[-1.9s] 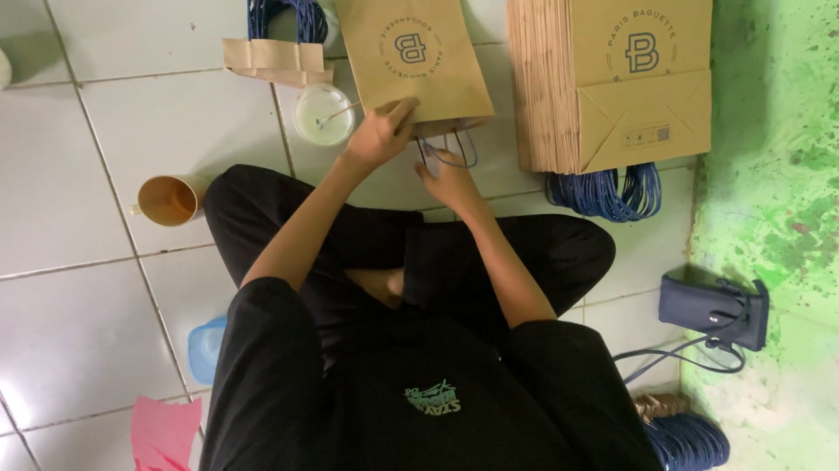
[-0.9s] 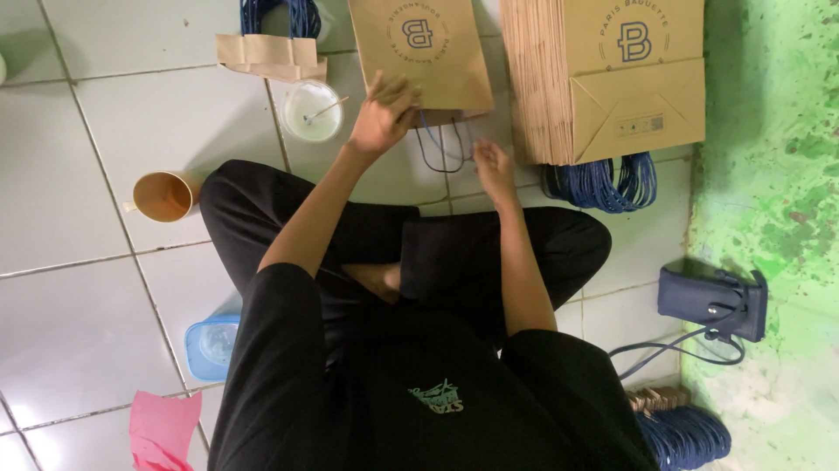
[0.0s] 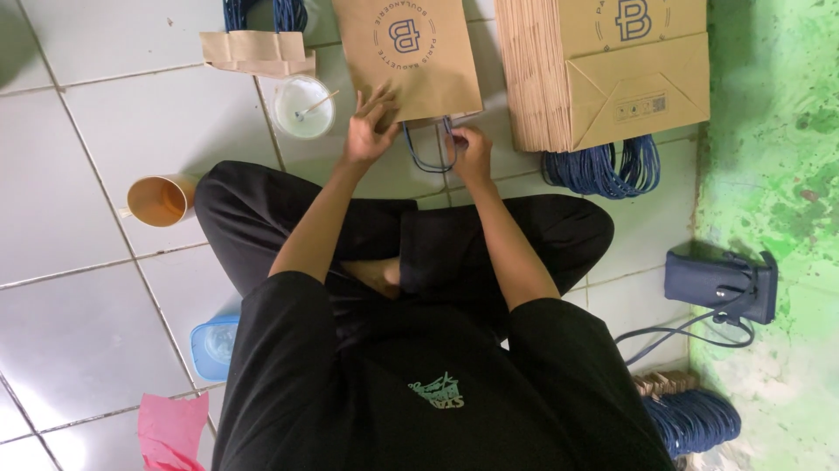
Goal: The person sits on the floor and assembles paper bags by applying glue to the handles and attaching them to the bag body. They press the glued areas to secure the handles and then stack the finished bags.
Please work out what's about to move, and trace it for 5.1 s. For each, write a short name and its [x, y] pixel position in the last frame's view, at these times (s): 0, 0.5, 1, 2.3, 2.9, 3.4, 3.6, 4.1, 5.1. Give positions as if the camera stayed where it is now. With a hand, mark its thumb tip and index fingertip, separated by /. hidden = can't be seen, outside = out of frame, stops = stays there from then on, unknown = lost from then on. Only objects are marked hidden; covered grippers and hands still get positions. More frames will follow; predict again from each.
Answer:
left hand: [399, 122]/[399, 108] [396, 121]/[397, 109] [399, 122]/[398, 109] [403, 130]/[414, 123] [404, 137]/[403, 117] [402, 128]/[401, 117] [394, 113]/[392, 121] [394, 110]/[391, 120] [384, 112]/[385, 112]
right hand: [445, 135]/[446, 133] [445, 134]/[446, 131] [444, 139]/[446, 131] [438, 127]/[438, 128] [438, 139]/[441, 135] [442, 129]/[448, 129] [455, 125]/[451, 130] [451, 136]/[453, 135] [401, 170]/[406, 167]

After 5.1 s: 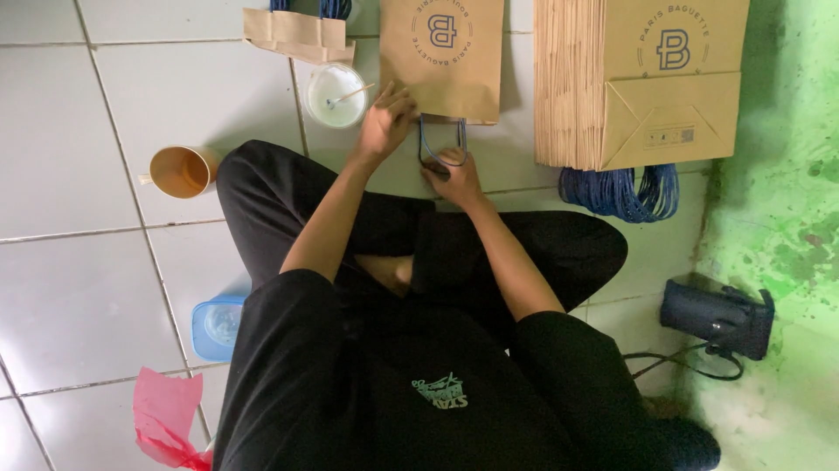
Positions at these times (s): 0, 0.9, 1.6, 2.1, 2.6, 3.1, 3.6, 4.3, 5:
brown paper bag with blue handles: [442, 39] [440, 35] [430, 23] [416, 19] [414, 19] [419, 12] outside [429, 7] [424, 6]
left hand: [410, 109]/[412, 109] [409, 124]/[424, 111] [407, 119]/[410, 89] [402, 121]/[406, 90] [400, 129]/[401, 90] [394, 125]/[406, 86] [402, 115]/[404, 75] [405, 115]/[410, 85] [402, 114]/[402, 87]
right hand: [420, 169]/[426, 166] [431, 134]/[421, 96] [410, 134]/[405, 102] [400, 112]/[402, 81] [431, 120]/[426, 93] [414, 101]/[416, 72] [405, 113]/[406, 82] [411, 117]/[412, 82] [421, 121]/[410, 82]

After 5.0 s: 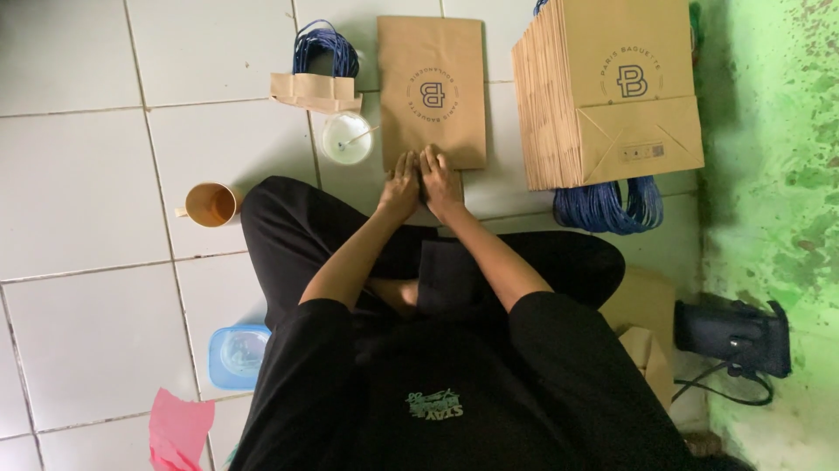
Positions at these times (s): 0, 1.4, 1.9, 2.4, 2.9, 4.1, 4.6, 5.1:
brown paper bag with blue handles: [433, 94] [418, 99] [417, 95] [414, 90] [410, 97] [413, 113] [436, 124] [460, 158]
left hand: [416, 183]/[416, 159] [420, 180]/[437, 157] [427, 181]/[436, 156] [422, 198]/[434, 155] [429, 189]/[433, 163] [380, 185]/[384, 175] [392, 191]/[390, 161] [418, 174]/[420, 156]
right hand: [433, 188]/[423, 156] [456, 189]/[440, 154] [444, 184]/[439, 158] [448, 183]/[438, 151] [435, 194]/[434, 161] [442, 171]/[471, 152] [482, 158]/[496, 140] [515, 153]/[527, 133]

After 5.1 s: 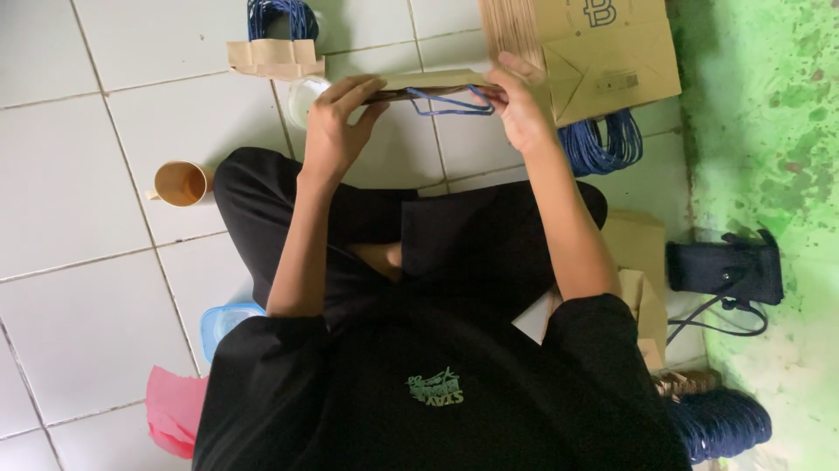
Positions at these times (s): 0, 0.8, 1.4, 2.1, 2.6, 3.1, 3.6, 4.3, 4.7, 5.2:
brown paper bag with blue handles: [426, 85] [420, 130] [427, 148] [423, 161] [426, 163] [417, 167] [421, 164] [425, 163] [433, 161] [435, 168]
left hand: [384, 102]/[383, 81] [390, 122]/[387, 123] [408, 150]/[397, 143] [409, 153]/[403, 147] [408, 165]/[397, 154] [408, 172]/[395, 158] [409, 170]/[401, 165] [416, 173]/[415, 163] [415, 170]/[413, 159] [415, 171]/[422, 153]
right hand: [482, 75]/[494, 57] [450, 130]/[468, 82] [447, 141]/[460, 140] [428, 148]/[453, 161] [428, 160]/[458, 166] [424, 162]/[465, 170] [423, 156]/[446, 172] [430, 160]/[437, 171] [452, 159]/[460, 162] [458, 153]/[463, 167]

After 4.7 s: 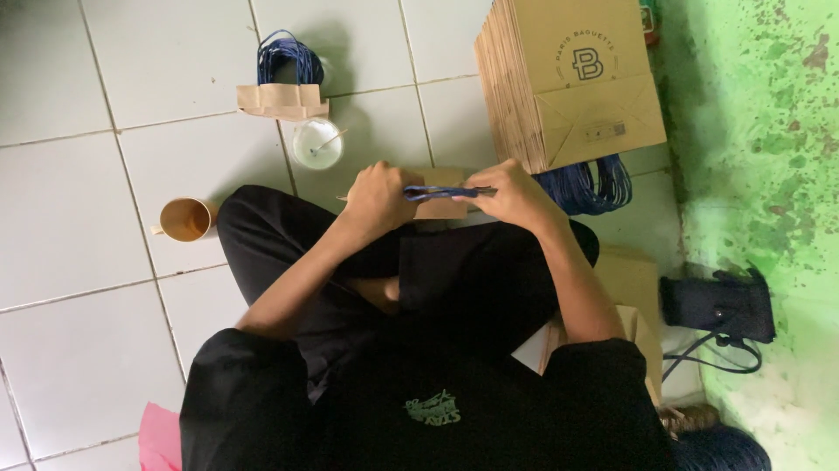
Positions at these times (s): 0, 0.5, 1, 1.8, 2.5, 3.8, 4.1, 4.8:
brown paper bag with blue handles: [437, 198] [439, 205] [433, 209] [430, 199] [440, 183] [579, 84] [568, 70] [551, 55]
left hand: [419, 205]/[417, 195] [419, 207]/[426, 190] [396, 201]/[398, 196] [402, 189]/[403, 185] [406, 170]/[399, 142] [525, 70]/[493, 11] [526, 156]/[506, 106] [511, 156]/[515, 135]
right hand: [456, 197]/[464, 200] [461, 191]/[466, 205] [468, 187]/[477, 198] [471, 191]/[487, 198] [479, 165]/[486, 161] [649, 106]/[676, 125] [603, 113]/[629, 84] [576, 154]/[607, 82]

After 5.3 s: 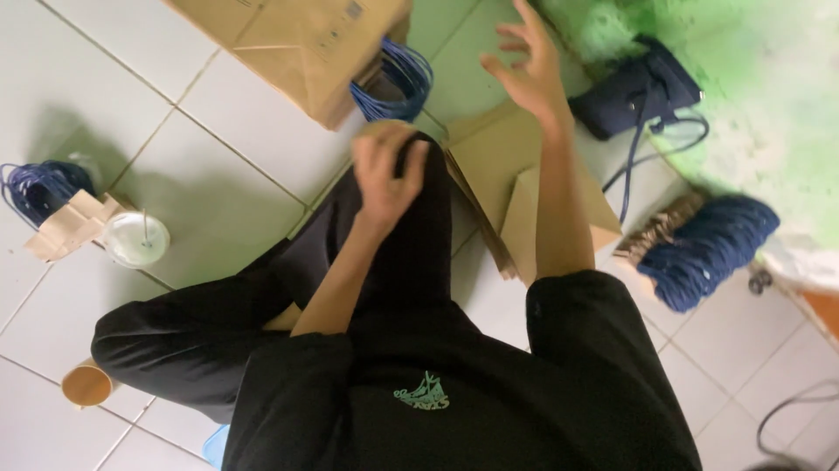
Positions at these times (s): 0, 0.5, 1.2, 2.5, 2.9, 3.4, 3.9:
brown paper bag without handles: [522, 181] [522, 181] [584, 195] [622, 179] [580, 192] [578, 196] [586, 190]
left hand: [421, 145]/[412, 135] [529, 251]/[522, 216] [519, 221]/[519, 202] [539, 215]/[526, 196] [536, 258]/[512, 243] [561, 247]/[529, 254] [539, 248]/[511, 249]
right hand: [483, 59]/[513, 4] [636, 205]/[655, 191] [585, 236]/[630, 214] [651, 211]/[654, 203] [616, 197]/[617, 189] [584, 207]/[601, 203] [585, 210]/[593, 215]

